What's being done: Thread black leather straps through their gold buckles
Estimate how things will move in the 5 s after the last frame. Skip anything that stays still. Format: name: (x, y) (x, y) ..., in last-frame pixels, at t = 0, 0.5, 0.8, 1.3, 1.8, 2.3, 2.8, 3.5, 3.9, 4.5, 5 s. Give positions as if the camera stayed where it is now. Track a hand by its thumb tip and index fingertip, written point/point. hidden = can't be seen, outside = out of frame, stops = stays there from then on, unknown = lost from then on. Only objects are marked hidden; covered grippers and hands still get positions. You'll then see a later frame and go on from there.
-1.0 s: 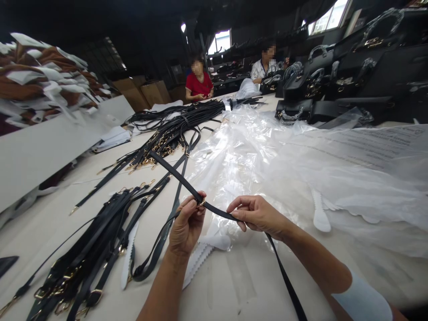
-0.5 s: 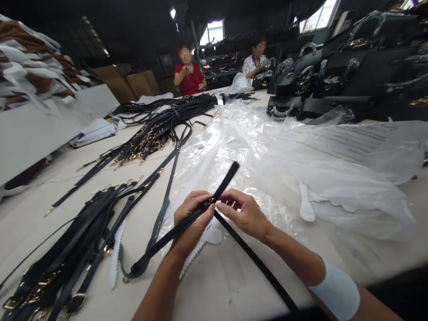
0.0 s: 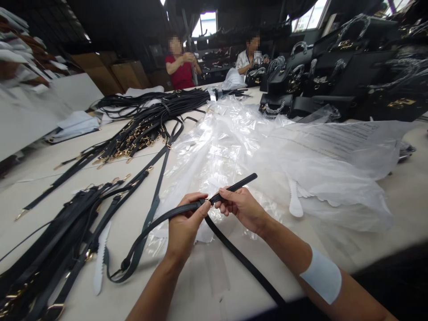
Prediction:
black leather strap with gold buckle: (171, 214) (167, 212) (166, 215) (169, 218) (170, 220) (159, 239) (149, 260) (144, 262) (142, 262) (148, 261) (151, 262)
black leather strap with rounded tip: (231, 248) (228, 247) (228, 248) (227, 248) (227, 246) (227, 247) (227, 246) (224, 247) (224, 249) (224, 248) (225, 255)
left hand: (210, 203)/(207, 197) (208, 203)/(207, 198) (211, 205)/(209, 198) (213, 206)/(211, 200) (213, 205)/(209, 197) (213, 210)/(212, 203) (207, 204)/(215, 205) (212, 212)/(212, 213) (209, 214)/(211, 212) (213, 211)/(212, 211) (213, 211)/(211, 209)
right hand: (220, 188)/(217, 202) (225, 180)/(221, 197) (220, 186)/(220, 196) (214, 194)/(215, 201) (215, 196)/(217, 198) (212, 206)/(214, 204) (215, 194)/(217, 199) (210, 200)/(213, 203) (211, 202)/(212, 205) (214, 206)/(210, 213) (213, 213)/(204, 213)

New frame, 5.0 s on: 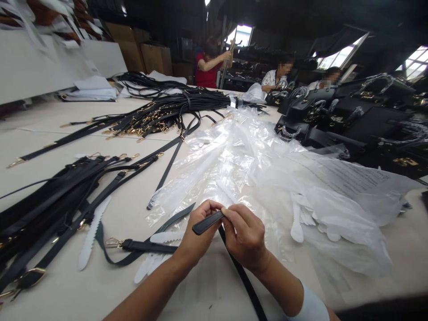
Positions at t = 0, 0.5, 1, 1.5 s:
black leather strap with gold buckle: (157, 249) (177, 317) hidden outside
black leather strap with rounded tip: (234, 261) outside hidden outside
left hand: (227, 215)/(223, 211) (276, 296)/(283, 288) unknown
right hand: (229, 216)/(220, 214) outside unknown

